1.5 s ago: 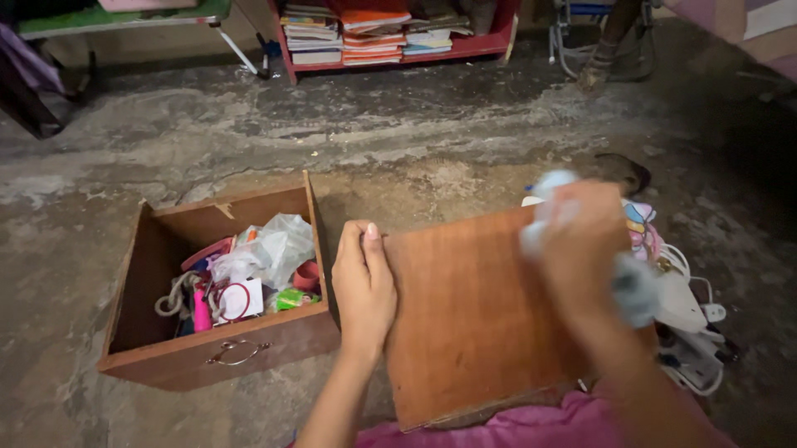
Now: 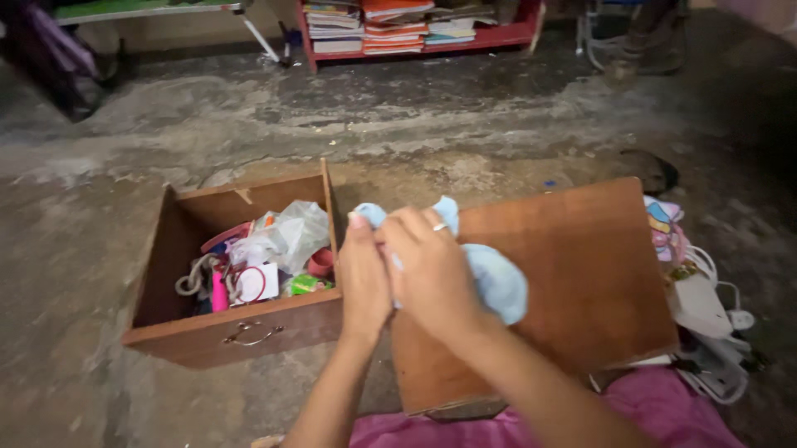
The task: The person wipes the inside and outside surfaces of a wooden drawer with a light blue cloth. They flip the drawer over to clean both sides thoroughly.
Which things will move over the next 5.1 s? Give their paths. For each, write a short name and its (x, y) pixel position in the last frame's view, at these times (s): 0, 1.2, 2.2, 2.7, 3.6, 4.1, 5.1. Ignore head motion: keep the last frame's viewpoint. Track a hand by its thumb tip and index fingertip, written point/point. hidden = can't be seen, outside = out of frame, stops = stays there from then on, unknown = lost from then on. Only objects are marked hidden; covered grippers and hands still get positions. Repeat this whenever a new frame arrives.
plain brown wooden drawer: (529, 292) (524, 301) (524, 274) (529, 264) (519, 278) (525, 271) (521, 256)
light blue cloth: (467, 264) (650, 257) (648, 243) (623, 350) (501, 202) (440, 264) (406, 228)
left hand: (368, 216)/(395, 233) (385, 218)/(396, 227) (388, 215)/(394, 219) (386, 203)/(392, 211) (597, 289)/(566, 203) (482, 330)/(463, 262) (441, 258)/(411, 218)
right hand: (396, 254)/(394, 244) (612, 218)/(619, 218) (618, 206)/(628, 208) (614, 319)/(613, 304) (501, 204)/(521, 185) (573, 182)/(583, 175) (569, 173)/(582, 168)

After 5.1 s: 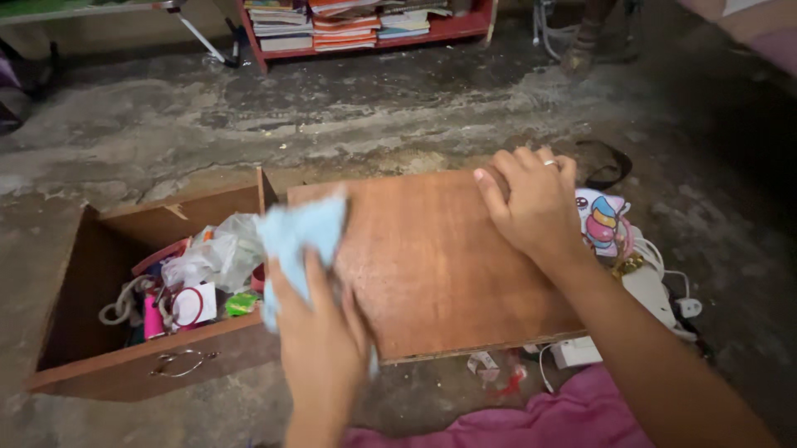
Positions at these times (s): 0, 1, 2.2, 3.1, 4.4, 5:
light blue cloth: (305, 249) (288, 236) (329, 234) (281, 234) (298, 241) (381, 211)
left hand: (347, 277)/(308, 238) (355, 264)/(307, 227) (396, 286)/(378, 241) (370, 257)/(316, 220) (377, 274)/(339, 230) (445, 272)/(426, 239)
right hand: (479, 177)/(493, 170) (498, 170)/(491, 171) (519, 162)/(489, 168) (521, 160)/(486, 166) (530, 158)/(491, 165) (520, 165)/(491, 165)

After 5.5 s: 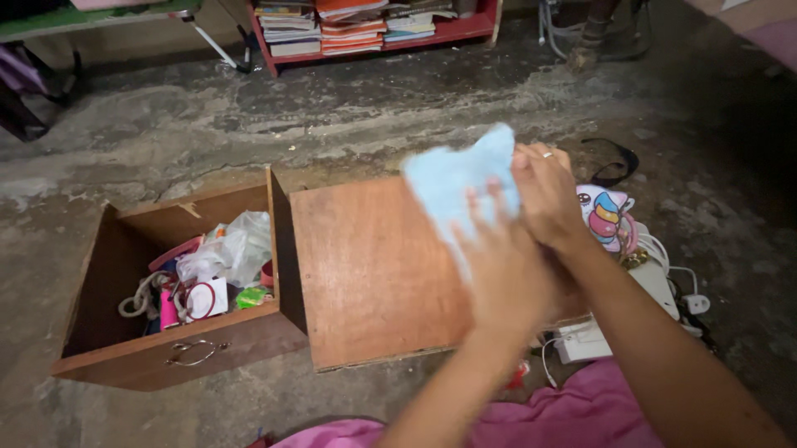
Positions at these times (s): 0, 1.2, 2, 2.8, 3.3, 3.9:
light blue cloth: (463, 193) (486, 233) (486, 233) (486, 234) (409, 237) (563, 236)
left hand: (523, 245)/(492, 205) (373, 296)/(356, 276) (361, 277)/(341, 259) (376, 172)/(348, 168) (366, 173)/(348, 184) (386, 185)/(352, 184)
right hand: (512, 167)/(500, 160) (485, 174)/(495, 169) (485, 172)/(491, 165) (489, 172)/(503, 169) (397, 245)/(410, 190) (550, 251)/(562, 211)

